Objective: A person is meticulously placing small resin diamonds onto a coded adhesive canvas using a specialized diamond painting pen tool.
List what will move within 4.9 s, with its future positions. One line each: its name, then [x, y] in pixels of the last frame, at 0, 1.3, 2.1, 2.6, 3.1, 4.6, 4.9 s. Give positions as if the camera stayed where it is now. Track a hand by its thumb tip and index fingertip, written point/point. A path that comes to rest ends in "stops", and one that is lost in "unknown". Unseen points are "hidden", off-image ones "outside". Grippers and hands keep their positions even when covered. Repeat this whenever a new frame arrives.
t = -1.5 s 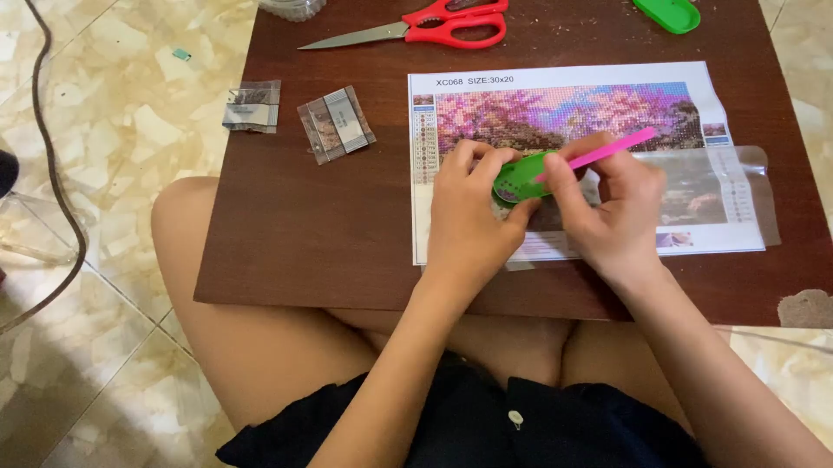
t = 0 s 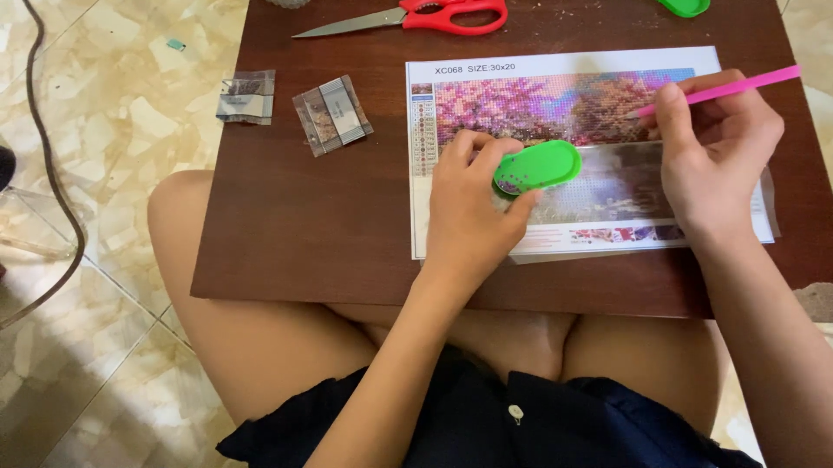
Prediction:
pink diamond painting pen: [713, 94] [704, 97] [695, 95] [766, 90] [617, 148] [650, 90] [616, 87]
right hand: [667, 81]/[666, 100] [659, 88]/[656, 108] [649, 90]/[650, 109] [725, 74]/[714, 90] [572, 143]/[569, 154] [605, 76]/[599, 97] [572, 82]/[570, 101]

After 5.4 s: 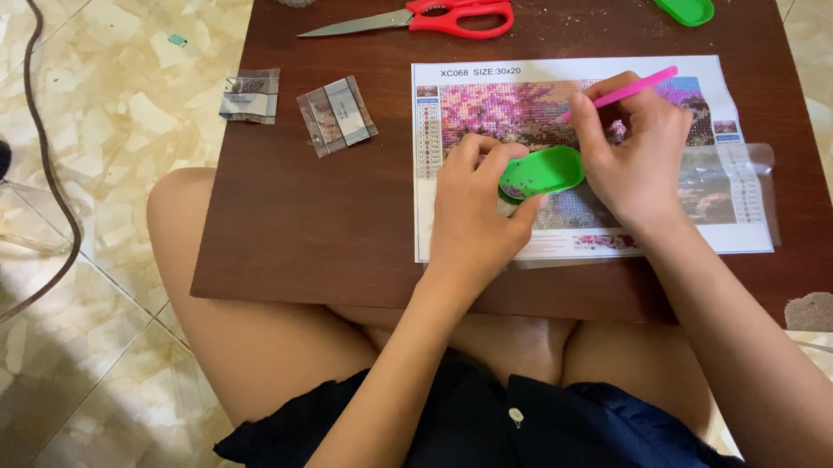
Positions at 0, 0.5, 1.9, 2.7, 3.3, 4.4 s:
pink diamond painting pen: [618, 95] [616, 132] [617, 143] [627, 125] [644, 171] [701, 173]
green oval tray with diamonds: [543, 173] [542, 174] [550, 172] [555, 171] [559, 171] [593, 156]
left hand: [542, 198]/[526, 152] [541, 198]/[524, 153] [543, 205]/[531, 158] [555, 200]/[538, 156] [543, 198]/[540, 159] [538, 199]/[511, 176]
right hand: [576, 91]/[576, 114] [591, 109]/[573, 101] [601, 117]/[595, 112] [607, 105]/[619, 89] [560, 205]/[582, 131] [599, 198]/[616, 136]

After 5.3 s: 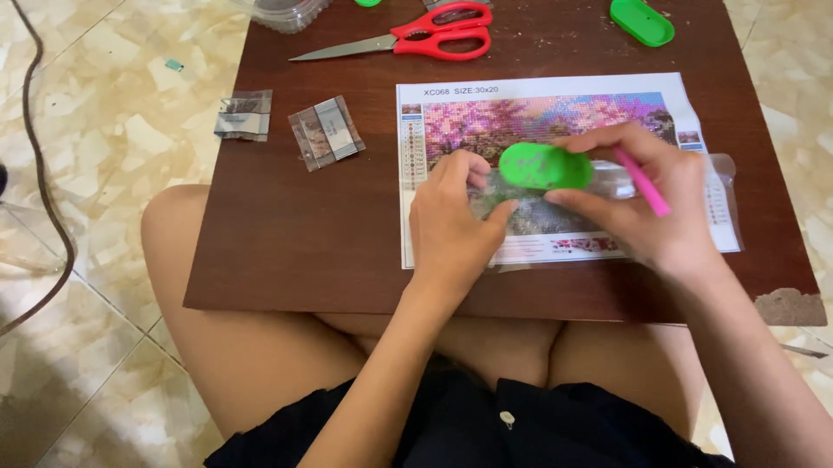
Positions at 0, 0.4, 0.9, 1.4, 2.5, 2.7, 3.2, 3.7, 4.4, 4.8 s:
pink diamond painting pen: [636, 174] [595, 191] [623, 183] [598, 155] [613, 119] [610, 121] [560, 107] [536, 112] [575, 75] [597, 155]
green oval tray with diamonds: [545, 168] [523, 194] [524, 194] [522, 194] stops
left hand: [510, 206]/[485, 179] [506, 224]/[501, 169] [521, 218]/[506, 174] stops
right hand: [549, 201]/[574, 147] [529, 221]/[542, 177] [591, 154]/[574, 144] [551, 150]/[546, 174] [564, 108]/[568, 122] [569, 109]/[568, 125] [525, 100]/[520, 120] [496, 111]/[497, 128] [531, 75]/[530, 87] [558, 145]/[557, 162]

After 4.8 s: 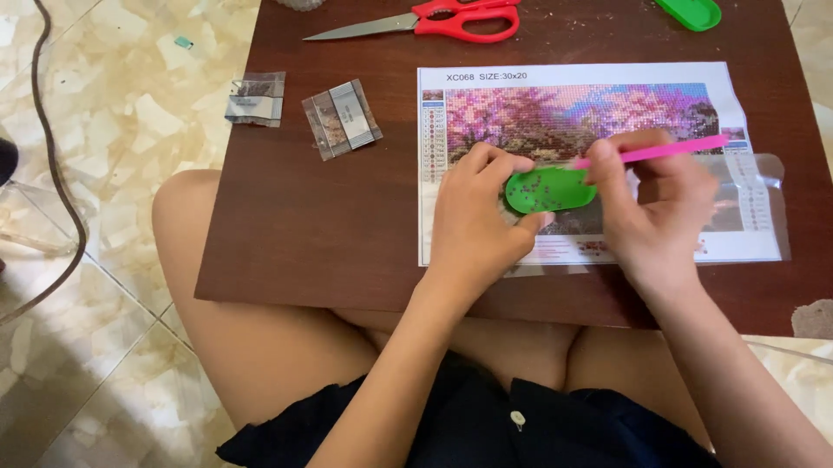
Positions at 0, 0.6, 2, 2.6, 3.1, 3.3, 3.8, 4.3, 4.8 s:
pink diamond painting pen: [644, 153] [637, 161] [668, 150] [668, 150] [670, 149] [669, 150] [671, 150] [682, 150] [692, 152]
right hand: [600, 140]/[598, 159] [597, 146]/[595, 167] [631, 131]/[619, 146] [631, 130]/[622, 147] [634, 129]/[619, 146] [634, 129]/[621, 146] [634, 130]/[625, 145] [645, 129]/[629, 150] [655, 130]/[639, 152]

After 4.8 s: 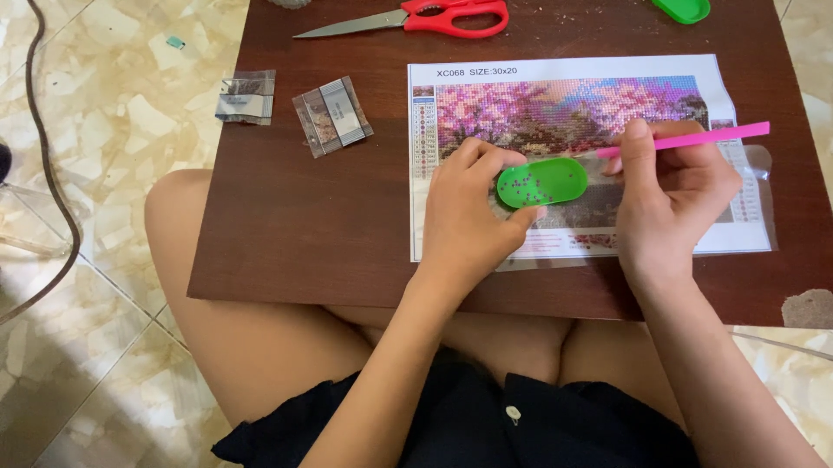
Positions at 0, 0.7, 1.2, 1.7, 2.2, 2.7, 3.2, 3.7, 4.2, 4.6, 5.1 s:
pink diamond painting pen: [675, 142] [680, 140] [692, 136] [693, 138] [694, 137] [696, 137] [696, 137] [697, 137] [713, 145] [723, 143] [741, 145]
green oval tray with diamonds: [543, 182] [542, 183] [545, 183] [548, 184] [551, 184] [553, 186] [549, 188] [550, 190] [552, 191] [575, 185] [613, 177]
left hand: [541, 210]/[525, 166] [539, 209]/[524, 167] [540, 212]/[526, 167] [543, 211]/[527, 169] [545, 211]/[533, 161] [545, 214]/[528, 175] [549, 216]/[526, 177] [547, 217]/[526, 180] [546, 218]/[528, 178] [572, 211]/[552, 165] [604, 206]/[590, 160]
right hand: [639, 121]/[624, 143] [645, 117]/[629, 144] [664, 113]/[652, 138] [666, 114]/[654, 139] [665, 114]/[651, 136] [667, 115]/[652, 138] [667, 115]/[654, 134] [668, 115]/[656, 136] [685, 121]/[670, 146] [695, 120]/[684, 149] [714, 119]/[699, 144]

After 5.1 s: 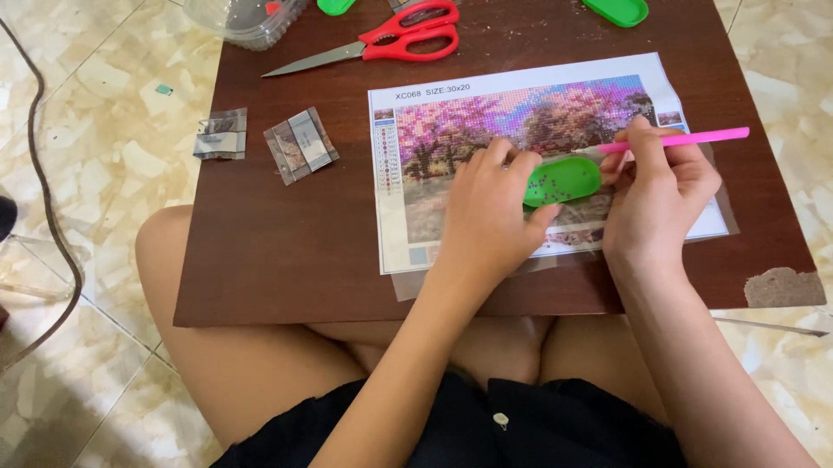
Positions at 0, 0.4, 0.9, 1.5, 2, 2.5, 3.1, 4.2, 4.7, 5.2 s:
pink diamond painting pen: [664, 142] [658, 108] [700, 98] [714, 103] [676, 98] [656, 102] [708, 118] [708, 93] [676, 86] [665, 90]
green oval tray with diamonds: [558, 181] [563, 180] [564, 180] [579, 180] [609, 170] stops
left hand: [553, 208]/[536, 166] [561, 207]/[539, 165] [562, 204]/[543, 167] [575, 207]/[556, 163] [608, 199]/[589, 154] stops
right hand: [637, 119]/[627, 144] [620, 92]/[614, 113] [667, 78]/[655, 105] [686, 83]/[674, 113] [634, 88]/[626, 116] [610, 97]/[611, 119] [667, 103]/[660, 128] [666, 82]/[659, 97] [636, 78]/[631, 101] [621, 82]/[616, 112]

